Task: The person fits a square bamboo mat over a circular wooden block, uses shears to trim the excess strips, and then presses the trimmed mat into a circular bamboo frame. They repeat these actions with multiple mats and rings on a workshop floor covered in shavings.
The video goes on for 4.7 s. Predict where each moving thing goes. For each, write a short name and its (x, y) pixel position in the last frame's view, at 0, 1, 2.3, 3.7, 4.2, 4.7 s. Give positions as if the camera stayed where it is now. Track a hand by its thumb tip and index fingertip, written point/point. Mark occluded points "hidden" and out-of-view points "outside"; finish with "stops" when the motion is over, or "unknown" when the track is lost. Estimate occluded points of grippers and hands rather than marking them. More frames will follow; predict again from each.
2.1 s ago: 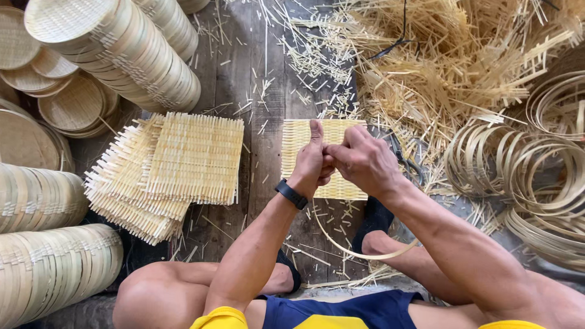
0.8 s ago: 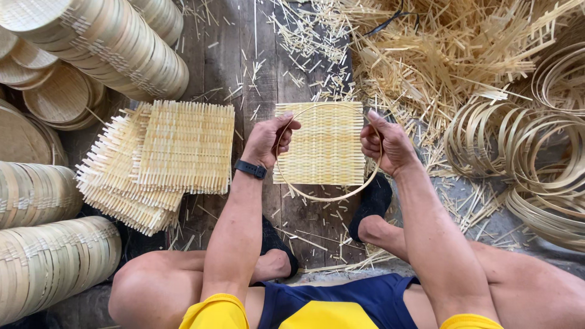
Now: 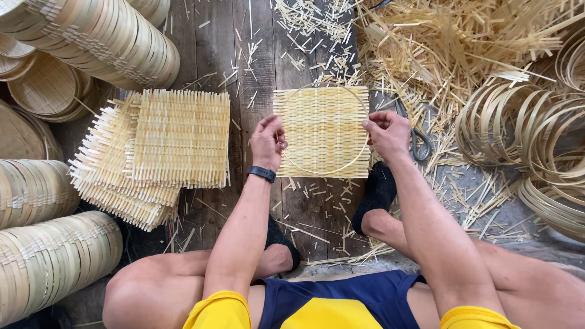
square woven bamboo mat: (322, 132) (322, 132) (320, 117) (317, 132) (311, 129) (316, 143)
thin bamboo ring: (322, 131) (319, 130) (322, 131) (317, 134) (311, 130) (314, 144)
large metal shears: (410, 133) (410, 133) (410, 133) (410, 133) (410, 133) (397, 134)
left hand: (277, 119)/(278, 118) (282, 130)/(277, 125) (313, 97)/(309, 85) (317, 89)/(309, 100) (321, 106)/(307, 92) (295, 175)/(306, 163)
right hand: (365, 123)/(369, 120) (357, 124)/(361, 121) (304, 170)/(300, 127) (338, 93)/(341, 116) (375, 84)/(372, 88) (405, 153)/(413, 149)

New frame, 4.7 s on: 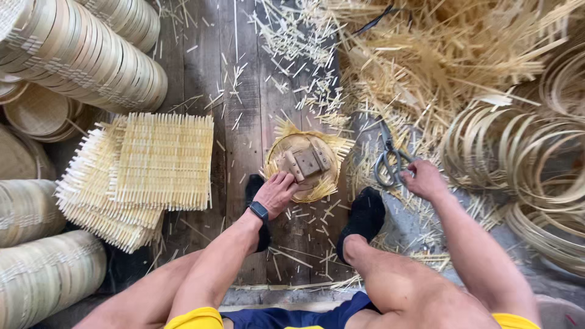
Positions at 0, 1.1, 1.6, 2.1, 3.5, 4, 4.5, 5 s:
square woven bamboo mat: (304, 166) (317, 156) (326, 159) (332, 164) (323, 166) (319, 168) (320, 169) (319, 162)
thin bamboo ring: (303, 167) (316, 156) (326, 159) (332, 164) (323, 166) (320, 168) (321, 169) (319, 164)
round wooden block with base: (306, 163) (317, 155) (326, 160) (334, 165) (325, 165) (321, 168) (322, 169) (321, 164)
large metal shears: (391, 154) (391, 171) (378, 153) (372, 149) (362, 150) (362, 154) (368, 155) (369, 155)
left hand: (285, 198)/(294, 186) (339, 173)/(304, 134) (335, 180)/(314, 137) (332, 186)/(331, 138) (326, 185)/(338, 150) (335, 183)/(333, 151) (331, 187)/(341, 169) (336, 178)/(323, 142)
right hand: (399, 174)/(408, 169) (383, 182)/(399, 174) (385, 166)/(401, 159) (377, 159)/(393, 153) (375, 157)/(384, 152) (378, 159)/(385, 156) (379, 165)/(387, 155) (375, 172)/(386, 156)

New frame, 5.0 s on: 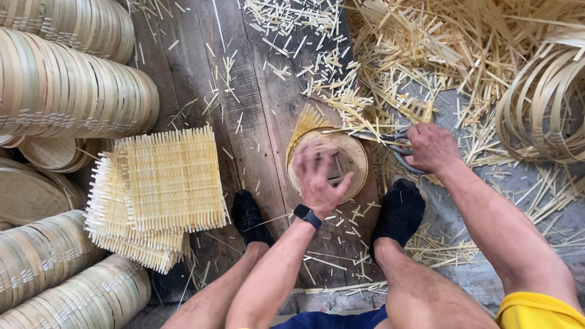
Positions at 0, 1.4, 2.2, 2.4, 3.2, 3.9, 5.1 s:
square woven bamboo mat: (327, 164) (330, 168) (340, 171) (342, 171) (338, 170) (336, 159) (342, 143)
thin bamboo ring: (327, 165) (330, 168) (340, 171) (342, 171) (338, 170) (336, 159) (342, 143)
round wooden block with base: (330, 165) (333, 168) (339, 173) (340, 172) (336, 172) (336, 156) (351, 161)
large metal shears: (391, 140) (391, 140) (441, 113) stops
left hand: (351, 177)/(328, 141) (325, 185)/(350, 159) (337, 159)/(314, 133) (327, 131)/(321, 130) (296, 157)/(293, 159) (319, 185)/(322, 179) (329, 151)/(327, 140)
right hand: (402, 155)/(415, 133) (410, 144)/(417, 133) (434, 143)/(464, 124) (381, 158)/(387, 150) (373, 167)/(384, 155) (368, 173)/(367, 175) (337, 182)/(363, 149)

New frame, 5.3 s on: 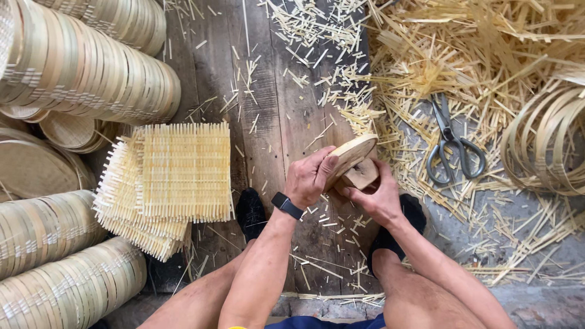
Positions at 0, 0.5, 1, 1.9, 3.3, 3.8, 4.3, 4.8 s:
square woven bamboo mat: (350, 153) (308, 173) outside stops
thin bamboo ring: (350, 153) (308, 173) outside stops
round wooden block with base: (357, 170) (393, 166) (367, 177) (320, 163) (320, 160) hidden hidden hidden
square woven bamboo mat: (186, 172) (186, 172) (186, 172) (175, 168) (173, 133) (322, 163) stops
left hand: (329, 154)/(332, 147) (283, 197)/(287, 197) (306, 140)/(313, 148) (211, 174)/(189, 160) (189, 173)/(175, 150) (304, 210)/(319, 198) (285, 170)/(279, 164) (312, 199)/(323, 158)
right hand: (345, 191)/(370, 160) (411, 189)/(417, 155) (384, 195)/(385, 161) (356, 174)/(346, 171) (379, 176)/(368, 176) (361, 166)/(364, 159) (364, 170)/(368, 163) (364, 168)/(368, 163)

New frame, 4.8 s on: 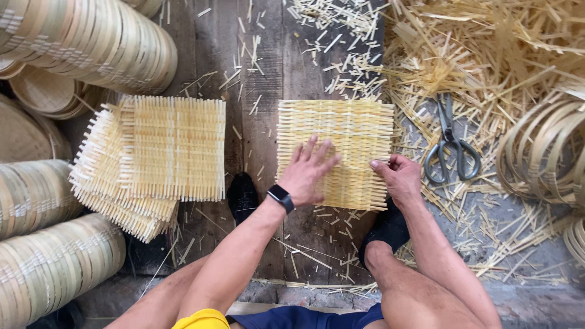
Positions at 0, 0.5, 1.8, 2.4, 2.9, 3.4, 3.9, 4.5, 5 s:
square woven bamboo mat: (335, 154) (339, 147) (343, 143) stops
thin bamboo ring: hidden hidden (475, 113) (388, 263) (375, 192) (349, 177) (343, 164) (344, 135) (343, 138)
left hand: (318, 191)/(334, 150) (326, 197)/(344, 157) (435, 183)/(449, 162) (337, 120)/(338, 177) (299, 114)/(324, 132) (306, 114)/(311, 133) (293, 109)/(296, 130) (286, 114)/(294, 111) (302, 136)/(298, 122)
right hand: (373, 164)/(377, 160) (372, 159)/(380, 163) (476, 200)/(485, 175) (351, 199)/(354, 193) (398, 130)/(408, 115) (419, 131)/(402, 150) (418, 121)/(414, 154) (403, 125)/(403, 118) (385, 134)/(392, 126)

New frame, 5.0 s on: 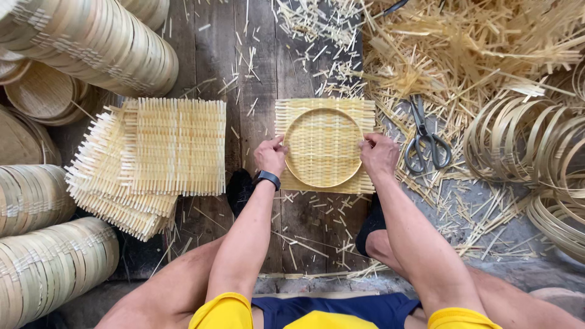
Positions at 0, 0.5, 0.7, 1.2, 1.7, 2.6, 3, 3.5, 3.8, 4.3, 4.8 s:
round wooden block with base: hidden hidden hidden hidden hidden hidden hidden hidden hidden (331, 135) (317, 157)
large metal shears: (422, 133) (422, 133) (422, 133) (422, 133) (422, 133) (422, 133) (422, 133) (422, 133) (422, 133) (422, 133) (407, 144)
square woven bamboo mat: (324, 145) (324, 145) (324, 145) (324, 145) (324, 145) (325, 138) (325, 136) (323, 145) (320, 146) (333, 118) (319, 156)
thin bamboo ring: (324, 148) (323, 144) (324, 145) (323, 146) (320, 151) (328, 148) (326, 144) (322, 148) (319, 148) (332, 120) (317, 159)
left hand: (285, 148)/(281, 135) (285, 145)/(280, 138) (286, 145)/(280, 139) (286, 146)/(281, 140) (284, 150)/(280, 146) (321, 116)/(318, 102) (327, 108)/(324, 107) (327, 105)/(321, 110) (321, 100)/(317, 110) (333, 125)/(317, 111) (309, 184)/(294, 149)
right hand: (361, 143)/(366, 136) (362, 141)/(365, 136) (363, 139)/(366, 136) (361, 140)/(365, 136) (359, 145)/(365, 139) (305, 187)/(307, 149) (305, 177)/(303, 149) (337, 111)/(336, 110) (339, 109)/(339, 127) (491, 109)/(505, 130) (403, 171)/(419, 156)

